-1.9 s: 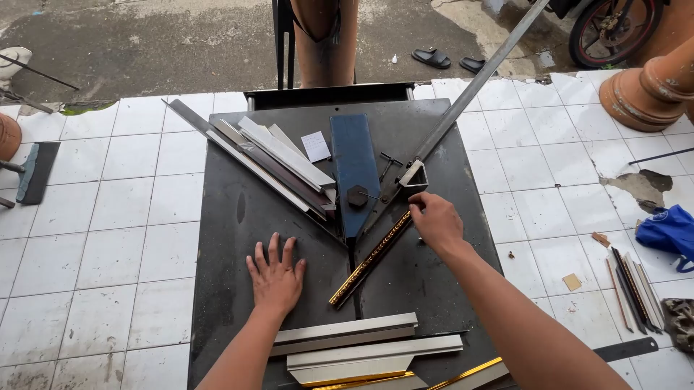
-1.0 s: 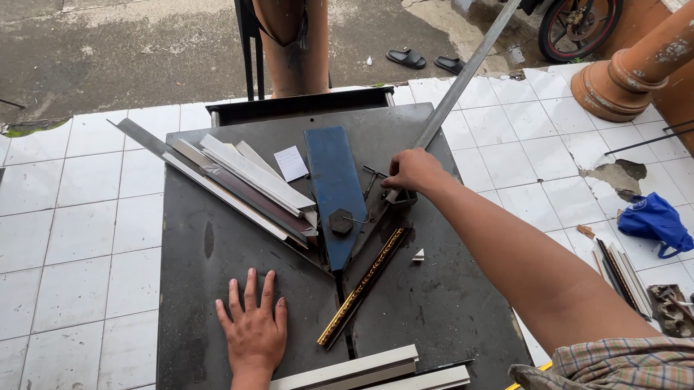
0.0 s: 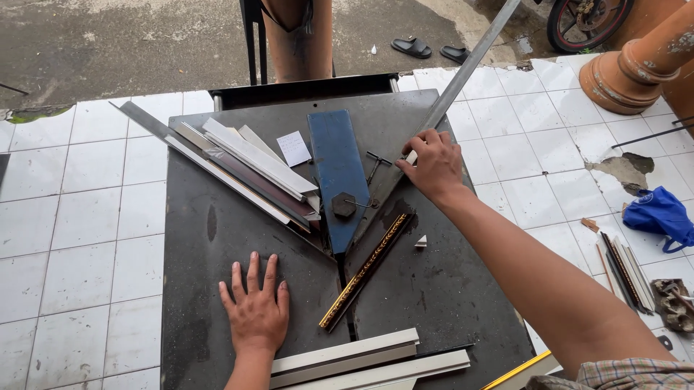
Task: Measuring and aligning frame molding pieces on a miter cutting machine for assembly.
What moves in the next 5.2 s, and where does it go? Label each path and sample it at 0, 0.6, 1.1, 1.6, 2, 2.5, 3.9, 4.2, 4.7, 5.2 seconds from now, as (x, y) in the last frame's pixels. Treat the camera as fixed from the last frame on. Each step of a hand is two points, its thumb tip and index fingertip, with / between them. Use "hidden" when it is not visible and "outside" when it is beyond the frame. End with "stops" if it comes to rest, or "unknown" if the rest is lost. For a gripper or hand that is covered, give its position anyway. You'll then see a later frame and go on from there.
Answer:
black and gold patterned molding strip: (367, 272) (376, 251) (377, 235) (374, 232) (376, 230) (376, 231) (367, 199) (370, 213) (378, 235) (370, 256)
dark sliding miter saw table: (338, 247) (338, 247) (338, 247) (338, 247) (338, 247) (341, 251) (335, 221) (337, 235) (339, 253) (340, 254)
left hand: (285, 285)/(272, 256) (285, 285)/(274, 256) (285, 285)/(274, 255) (286, 285)/(275, 256) (286, 285)/(275, 256) (286, 285)/(275, 257) (279, 250)/(273, 225) (281, 265)/(275, 238) (281, 282)/(275, 256) (283, 284)/(274, 256)
right hand: (398, 164)/(409, 154) (385, 250)/(372, 250) (385, 238)/(371, 234) (379, 253)/(373, 231) (367, 261)/(382, 222) (366, 262)/(381, 221) (353, 234)/(376, 190) (356, 246)/(379, 202) (366, 265)/(381, 229) (364, 288)/(357, 264)

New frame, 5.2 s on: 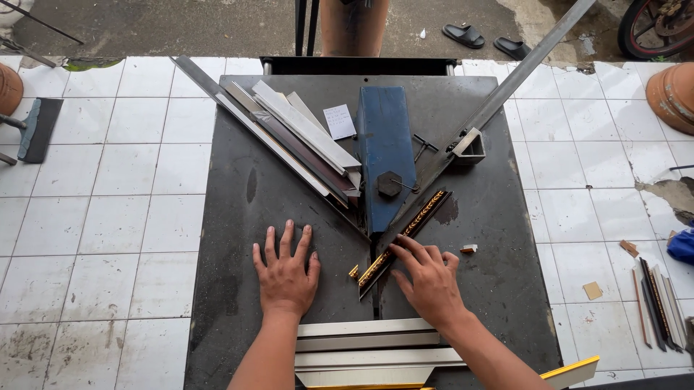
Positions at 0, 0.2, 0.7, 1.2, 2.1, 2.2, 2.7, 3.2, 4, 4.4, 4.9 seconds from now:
black and gold patterned molding strip: (404, 242) (418, 245) (422, 227) (416, 213) (415, 212) (416, 212) (415, 198) (415, 184) (414, 210) (420, 219) (417, 219)
dark sliding miter saw table: (373, 236) (373, 236) (373, 236) (373, 236) (373, 236) (373, 236) (373, 233) (373, 203) (372, 233) stops
left hand: (315, 255)/(309, 227) (314, 254)/(310, 228) (315, 254)/(312, 228) (314, 254)/(311, 227) (315, 254)/(312, 227) (315, 254)/(312, 227) (315, 255)/(312, 227) (314, 224)/(312, 200) (313, 252)/(310, 226) stops
right hand: (395, 272)/(391, 247) (408, 255)/(403, 242) (424, 234)/(415, 228) (402, 233)/(428, 201) stops

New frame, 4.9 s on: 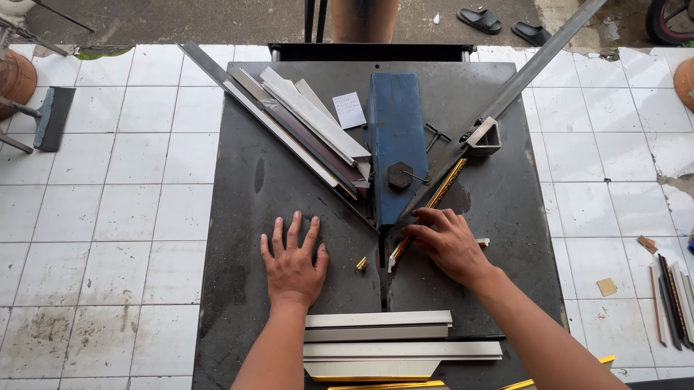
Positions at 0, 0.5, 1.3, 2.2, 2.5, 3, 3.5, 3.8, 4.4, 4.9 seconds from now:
black and gold patterned molding strip: (427, 214) (426, 205) (426, 206) (424, 159) (424, 175) (425, 202) (425, 205) (424, 182) (424, 184) (430, 207)
dark sliding miter saw table: (382, 229) (382, 229) (382, 229) (380, 178) (380, 197) (381, 223) (380, 225) (380, 202) (379, 205) (382, 224)
left hand: (321, 247)/(318, 219) (322, 247)/(319, 219) (323, 249)/(319, 221) (323, 200)/(318, 175) (323, 219)/(318, 192) (323, 244)/(317, 216) (322, 245)/(318, 216) (323, 222)/(317, 196) (324, 225)/(317, 199) (324, 244)/(318, 216)
right hand: (414, 240)/(405, 227) (403, 230)/(437, 193) (401, 234)/(437, 196) (399, 185)/(433, 152) (400, 203)/(433, 168) (399, 228)/(435, 194) (400, 230)/(435, 195) (399, 208)/(433, 174) (400, 211)/(433, 177) (406, 238)/(416, 211)

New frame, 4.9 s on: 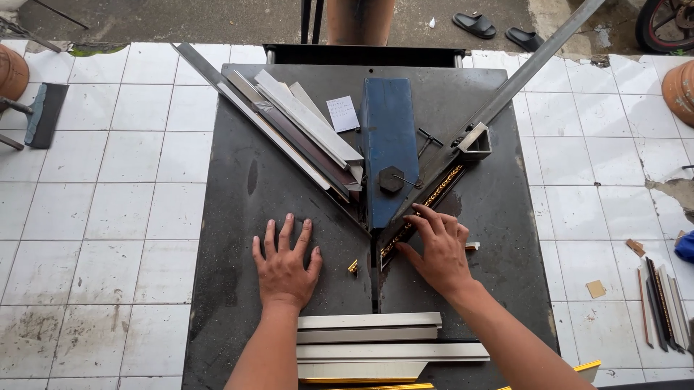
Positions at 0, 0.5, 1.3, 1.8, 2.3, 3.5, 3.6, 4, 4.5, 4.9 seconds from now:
black and gold patterned molding strip: (422, 214) (424, 217) (418, 210) (418, 210) (415, 183) (415, 207) (415, 208) (416, 182) (415, 181) (416, 208)
dark sliding miter saw table: (374, 232) (374, 232) (374, 232) (375, 231) (372, 203) (372, 226) (372, 227) (372, 201) (372, 200) (371, 229)
left hand: (316, 250)/(311, 222) (316, 250)/(310, 222) (317, 250)/(312, 222) (317, 251)/(312, 222) (316, 223)/(310, 196) unknown
right hand: (397, 245)/(407, 218) (406, 251)/(396, 246) (398, 231)/(432, 194) (397, 233)/(432, 195) (394, 205)/(429, 171) (395, 227)/(430, 192) (395, 228)/(430, 193) (397, 204)/(429, 169) (395, 203)/(429, 169) (394, 230)/(428, 197)

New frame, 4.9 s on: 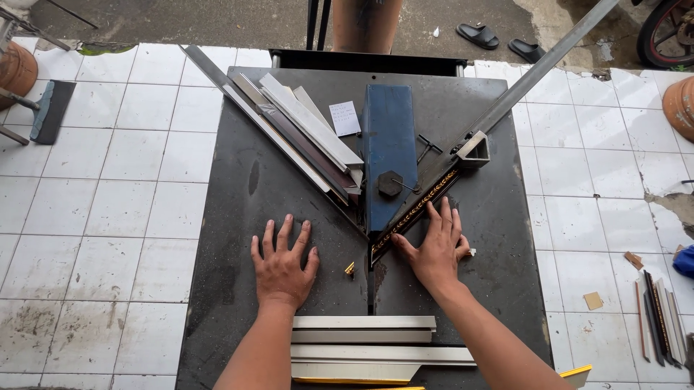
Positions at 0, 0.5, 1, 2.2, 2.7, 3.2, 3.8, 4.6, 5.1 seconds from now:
black and gold patterned molding strip: (415, 214) (422, 229) (418, 224) (415, 213) (416, 213) (416, 206) (416, 185) (415, 215) (416, 177)
dark sliding miter saw table: (370, 234) (372, 234) (372, 234) (372, 234) (372, 234) (372, 226) (372, 201) (371, 233) (372, 193)
left hand: (314, 250)/(309, 223) (315, 249)/(310, 222) (315, 250)/(310, 221) (316, 251)/(311, 222) (317, 251)/(311, 222) (316, 242)/(311, 216) (318, 220)/(311, 194) (317, 249)/(311, 223) (318, 212)/(312, 187)
right hand: (393, 236)/(428, 205) (402, 253)/(394, 238) (405, 247)/(399, 231) (393, 236)/(425, 207) (394, 236)/(428, 202) (393, 229)/(428, 197) (393, 207)/(425, 175) (393, 237)/(427, 204) (394, 199)/(426, 168)

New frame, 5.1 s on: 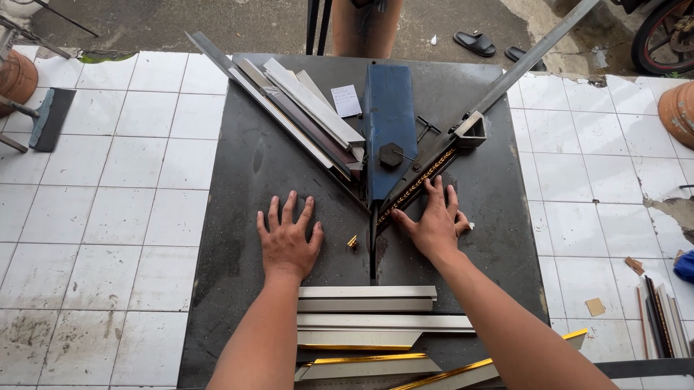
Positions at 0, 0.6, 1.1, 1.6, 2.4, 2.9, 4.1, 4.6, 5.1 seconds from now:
black and gold patterned molding strip: (416, 190) (417, 216) (422, 236) (421, 241) (417, 222) (417, 222) (416, 180) (419, 221) (417, 223)
dark sliding miter saw table: (373, 206) (373, 235) (372, 243) (372, 243) (372, 243) (372, 243) (373, 195) (374, 239) (373, 242)
left hand: (318, 225)/(313, 200) (317, 253)/(312, 225) (315, 261)/(310, 233) (315, 261)/(311, 232) (317, 260)/(311, 232) (317, 260)/(311, 231) (319, 215)/(313, 190) (318, 257)/(312, 228) (317, 261)/(312, 232)
right hand: (395, 212)/(426, 181) (395, 239)/(428, 207) (400, 266)/(395, 240) (404, 263)/(400, 257) (398, 242)/(430, 212) (397, 241)/(429, 211) (395, 199)/(425, 173) (398, 240)/(428, 212) (397, 243)/(427, 215)

